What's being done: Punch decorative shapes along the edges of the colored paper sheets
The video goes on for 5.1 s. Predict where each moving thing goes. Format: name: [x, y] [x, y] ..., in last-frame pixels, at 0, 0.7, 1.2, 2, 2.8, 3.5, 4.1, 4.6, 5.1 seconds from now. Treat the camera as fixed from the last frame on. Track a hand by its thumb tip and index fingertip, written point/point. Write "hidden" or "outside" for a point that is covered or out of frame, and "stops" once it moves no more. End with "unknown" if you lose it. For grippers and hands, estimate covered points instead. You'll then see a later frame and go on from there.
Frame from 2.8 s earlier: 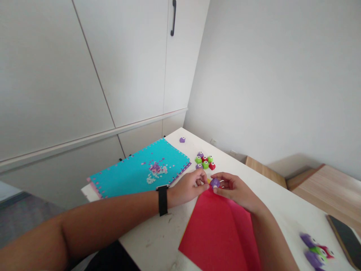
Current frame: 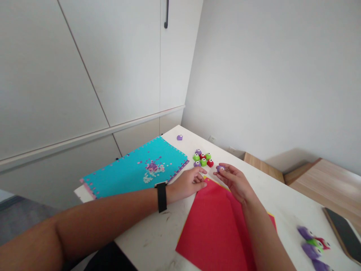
red paper sheet: [221, 232] [223, 234] [231, 238] [231, 239] [222, 230] [222, 232] stops
purple craft punch: [305, 233] [305, 233] [305, 233] [288, 199] [217, 179] [214, 180] [215, 186] stops
left hand: [207, 185]/[208, 175] [207, 187]/[207, 186] [206, 185]/[207, 184] [206, 185]/[208, 181] [209, 182]/[208, 185] stops
right hand: [220, 171]/[219, 166] [222, 166]/[222, 163] [312, 227]/[311, 224] [280, 200]/[280, 196] [217, 184]/[213, 173] [214, 184]/[209, 175] [214, 192]/[211, 186] [214, 192]/[212, 187] [213, 191]/[211, 181]

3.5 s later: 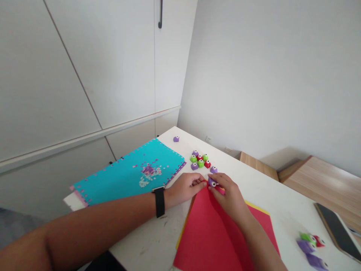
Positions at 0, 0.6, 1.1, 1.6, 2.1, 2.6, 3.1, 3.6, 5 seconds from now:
red paper sheet: [221, 234] [220, 236] [220, 235] [220, 235] [220, 236] [220, 236] [220, 235] [222, 237] [231, 241]
purple craft punch: [212, 182] [213, 188] [213, 187] [213, 186] [212, 186] [212, 186] [225, 172] [226, 173] [222, 172]
right hand: [212, 186]/[207, 176] [212, 194]/[209, 188] [212, 194]/[210, 188] [211, 193]/[209, 183] [212, 192]/[209, 188] [210, 190]/[209, 188] [227, 175]/[226, 170] [224, 175]/[225, 171] [306, 246]/[310, 241]

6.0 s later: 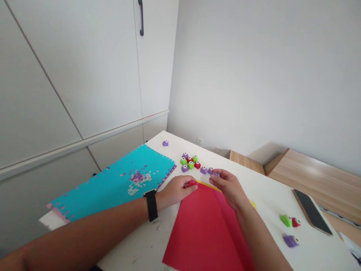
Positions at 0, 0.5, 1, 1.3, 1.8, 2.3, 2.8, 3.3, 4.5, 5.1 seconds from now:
purple craft punch: [215, 175] [206, 180] [202, 183] [203, 182] [203, 182] [204, 182] [203, 184] stops
right hand: [213, 176]/[213, 172] [208, 185]/[205, 178] [207, 186]/[201, 180] [203, 187]/[202, 178] [207, 189]/[201, 177] [207, 188]/[202, 177] [206, 190]/[200, 178] [204, 192]/[199, 182] [202, 190]/[200, 187] [204, 192]/[200, 187]

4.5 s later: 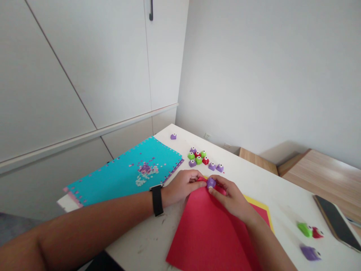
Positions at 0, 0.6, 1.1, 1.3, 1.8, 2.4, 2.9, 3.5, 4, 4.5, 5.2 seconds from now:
red paper sheet: [214, 231] [215, 231] [215, 232] [215, 232] [214, 231] [216, 235] [216, 237] [226, 242] [221, 240] [215, 235] [212, 236]
purple craft punch: [211, 183] [212, 184] [211, 182] [211, 183] [215, 177] [234, 176] [229, 171] stops
purple craft punch: [311, 254] [311, 254] [311, 254] [311, 254] [311, 254] [311, 254] [311, 254] [311, 254] [303, 213] [222, 179] [218, 179]
right hand: [211, 187]/[208, 185] [212, 190]/[208, 184] [211, 188]/[208, 184] [210, 187]/[208, 185] [217, 181]/[213, 170] [230, 173]/[232, 171] [230, 168]/[231, 167] [318, 248]/[319, 247] [301, 217]/[295, 203] [221, 186]/[220, 174] [215, 181]/[215, 173]

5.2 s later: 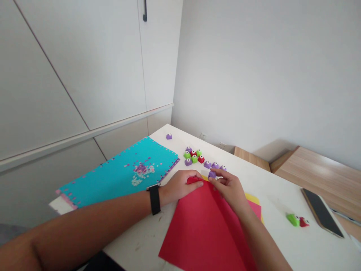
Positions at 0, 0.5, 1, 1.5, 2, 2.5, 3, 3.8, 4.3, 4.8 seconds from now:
red paper sheet: [208, 230] [206, 231] [200, 231] stops
purple craft punch: [212, 175] [208, 180] [210, 181] [207, 182] [207, 182] [206, 183] [208, 184] [207, 185] [208, 182] [211, 185]
right hand: [210, 177]/[210, 170] [210, 186]/[207, 174] [211, 187]/[210, 177] [207, 189]/[207, 178] [208, 189]/[208, 178] [206, 190]/[206, 178] [207, 191]/[207, 181] [206, 190]/[204, 187] [208, 185]/[205, 180] [208, 190]/[207, 181]

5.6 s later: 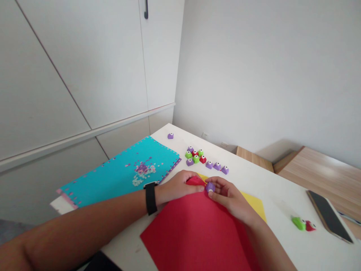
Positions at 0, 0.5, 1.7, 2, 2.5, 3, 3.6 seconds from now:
red paper sheet: [199, 233] [197, 233] [186, 219] [190, 228] [195, 237] [201, 233] [198, 237]
left hand: [206, 189]/[207, 186] [205, 188]/[204, 188] [203, 196]/[202, 190] [204, 194]/[202, 190] [205, 192]/[202, 191] [204, 194]/[204, 174] [202, 194]/[204, 178]
right hand: [210, 193]/[207, 183] [207, 193]/[205, 185] [205, 200]/[202, 191] [204, 198]/[202, 192] [208, 199]/[205, 187] [209, 193]/[206, 188] [207, 194]/[204, 186]

